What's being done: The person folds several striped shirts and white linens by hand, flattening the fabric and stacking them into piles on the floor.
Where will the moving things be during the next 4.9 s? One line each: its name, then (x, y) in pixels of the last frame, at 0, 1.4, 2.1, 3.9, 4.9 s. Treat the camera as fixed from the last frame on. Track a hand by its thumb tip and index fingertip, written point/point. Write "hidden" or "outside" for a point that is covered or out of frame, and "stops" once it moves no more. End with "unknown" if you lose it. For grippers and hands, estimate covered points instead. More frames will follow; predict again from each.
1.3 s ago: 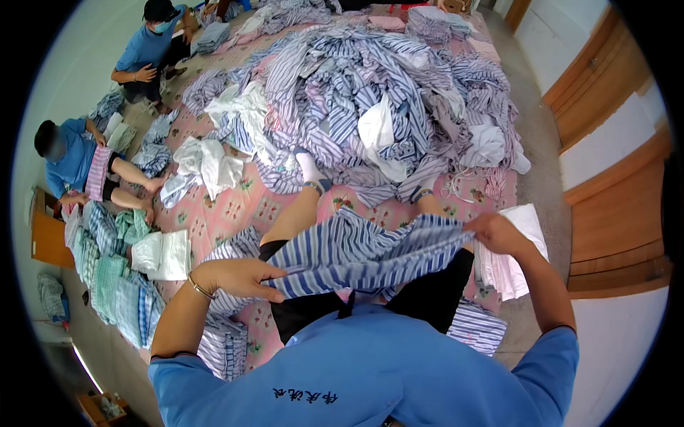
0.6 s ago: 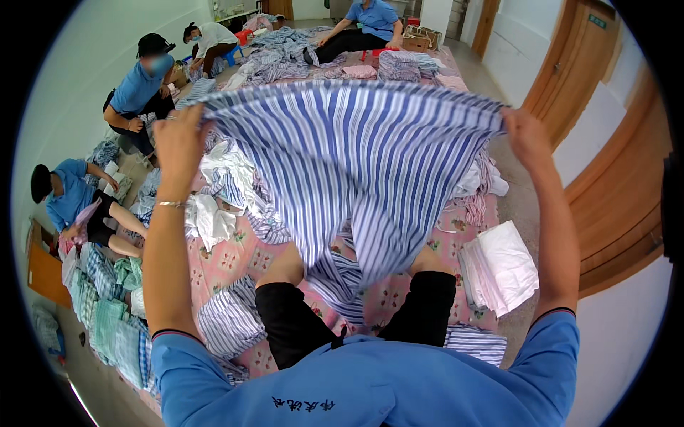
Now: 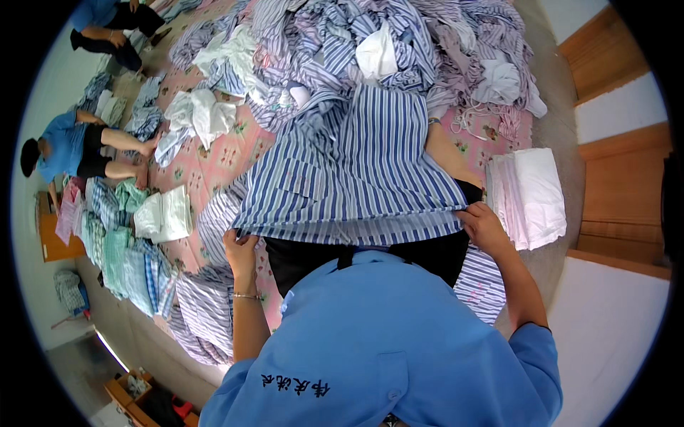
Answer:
blue and white striped pajama trousers: (347, 176) (404, 128) (386, 157) hidden (404, 187)
left hand: (255, 237)/(237, 227) (361, 101)/(348, 77) (378, 142)/(375, 113) (381, 74)/(349, 62) (135, 198)/(139, 198)
right hand: (468, 225)/(462, 212) (458, 124)/(452, 109) (413, 130)/(413, 107) unknown

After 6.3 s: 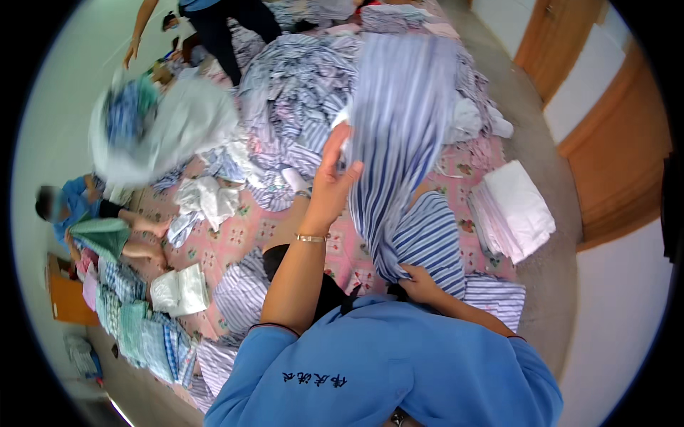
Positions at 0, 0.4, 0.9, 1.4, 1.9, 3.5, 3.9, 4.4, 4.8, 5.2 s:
blue and white striped pajama trousers: (401, 181) (424, 241) (407, 132) (369, 254) (369, 283) (373, 245) (384, 233) (538, 269) (496, 318) (492, 284)
left hand: (363, 178)/(354, 144) (378, 239)/(382, 237) (323, 87)/(333, 85) (331, 319)/(330, 301) (308, 348)/(308, 338) (298, 222)/(289, 212) (319, 247)/(308, 221) (397, 197)/(394, 178) (412, 215)/(410, 200) (391, 227)/(389, 214)
right hand: (398, 284)/(390, 273) (432, 274)/(440, 262) (474, 118)/(469, 117) (419, 308)/(423, 301) (453, 316)/(448, 298) (426, 211)/(433, 193) (366, 275)/(361, 249) (535, 307)/(536, 286) (465, 334)/(458, 332) (471, 338)/(466, 335)

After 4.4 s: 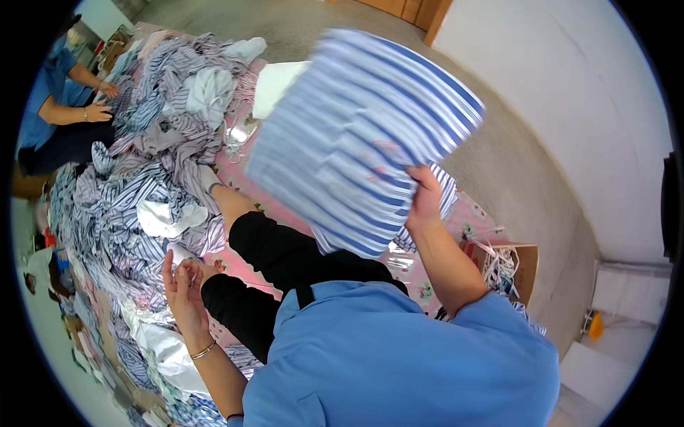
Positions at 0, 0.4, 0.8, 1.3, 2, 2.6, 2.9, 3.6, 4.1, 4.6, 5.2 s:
blue and white striped pajama trousers: (366, 139) (412, 187) (373, 173) stops
white linen cloth: (166, 218) (166, 218) (166, 218) (166, 218) (153, 218) (156, 266) (155, 271) (135, 282) (137, 269) stops
blue and white striped pajama trousers: hidden hidden hidden hidden (114, 231) (114, 231) (114, 231) (105, 303) (136, 352) (119, 367) (144, 349)
left hand: (179, 269)/(169, 252) (213, 251)/(206, 236) (226, 263)/(218, 252) (196, 273)/(194, 268) (203, 262)/(197, 257) (167, 270)/(176, 257) (166, 289)/(170, 282) (176, 271)/(165, 267) (246, 330)/(247, 311) (182, 346)/(171, 343) (174, 356)/(154, 344)
right hand: (410, 172)/(389, 151) (407, 223)/(401, 227) (416, 220)/(409, 222) (292, 170)/(294, 174) (156, 223)/(159, 223) (249, 327)/(252, 323) (195, 237)/(183, 221) (223, 325)/(232, 307) (246, 356)/(246, 349) (212, 306)/(174, 272) (201, 260)/(190, 248)

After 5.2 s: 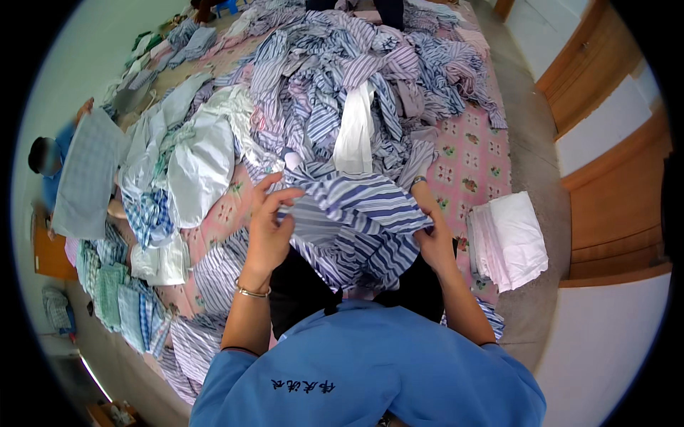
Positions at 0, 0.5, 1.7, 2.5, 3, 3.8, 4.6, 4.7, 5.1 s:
blue and white striped pajama trousers: (358, 224) (333, 269) (339, 183) (364, 221) (340, 192) (344, 184) (397, 267) (398, 263) (412, 246)
left hand: (285, 219)/(297, 194) (360, 239)/(380, 244) (239, 194)/(252, 176) (310, 302)/(308, 298) (234, 162)/(233, 154) (193, 153)/(187, 158) (419, 187)/(420, 175) (416, 192)/(414, 181) (404, 214)/(404, 193)
right hand: (409, 227)/(411, 210) (365, 220)/(361, 204) (463, 180)/(464, 149) (494, 151)/(497, 132) (491, 168)/(490, 163) (512, 149)/(517, 147) (436, 160)/(435, 149) (426, 172)/(424, 155) (464, 216)/(463, 202)

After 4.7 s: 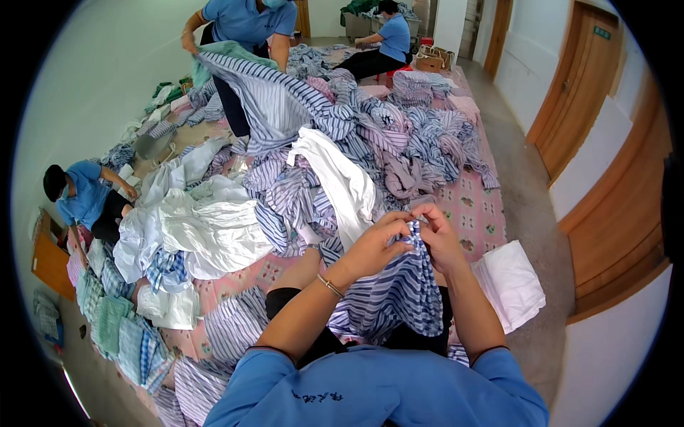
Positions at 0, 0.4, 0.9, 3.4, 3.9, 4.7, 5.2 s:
blue and white striped pajama trousers: (395, 290) (408, 281) (449, 332) (501, 274) (531, 276) (525, 273) (373, 230)
left hand: (409, 245)/(408, 236) (402, 265)/(401, 248) (359, 306)/(371, 302) (402, 275)/(398, 265) (420, 286)/(420, 280) (407, 263)/(405, 262) (234, 244)/(231, 243)
right hand: (417, 229)/(415, 216) (447, 258)/(446, 248) (584, 405)/(589, 410) unknown

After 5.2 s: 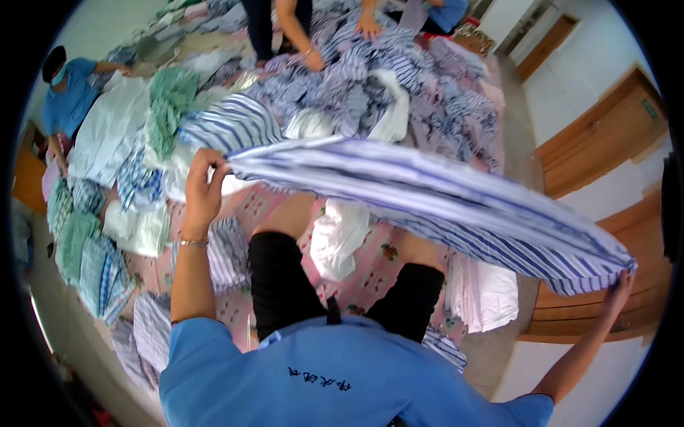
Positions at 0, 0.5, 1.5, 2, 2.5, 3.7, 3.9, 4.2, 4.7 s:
blue and white striped pajama trousers: (411, 197) (349, 259) (364, 248) (343, 237) (350, 263) (428, 237) (417, 282) (436, 258) (401, 250)
left hand: (229, 170)/(226, 169) (236, 286)/(239, 281) (240, 271)/(241, 264) (131, 219)/(132, 209) (162, 196)/(162, 182) (364, 231)/(364, 228) (361, 269)/(364, 274) (403, 205)/(401, 197) (317, 274)/(313, 270)
right hand: (626, 271)/(629, 260) (573, 248)/(572, 242) (583, 234)/(583, 227) (579, 245)/(581, 238) (563, 235)/(566, 231) (401, 347)/(394, 337) (407, 352)/(403, 342) (475, 272)/(470, 267) (438, 328)/(436, 318)

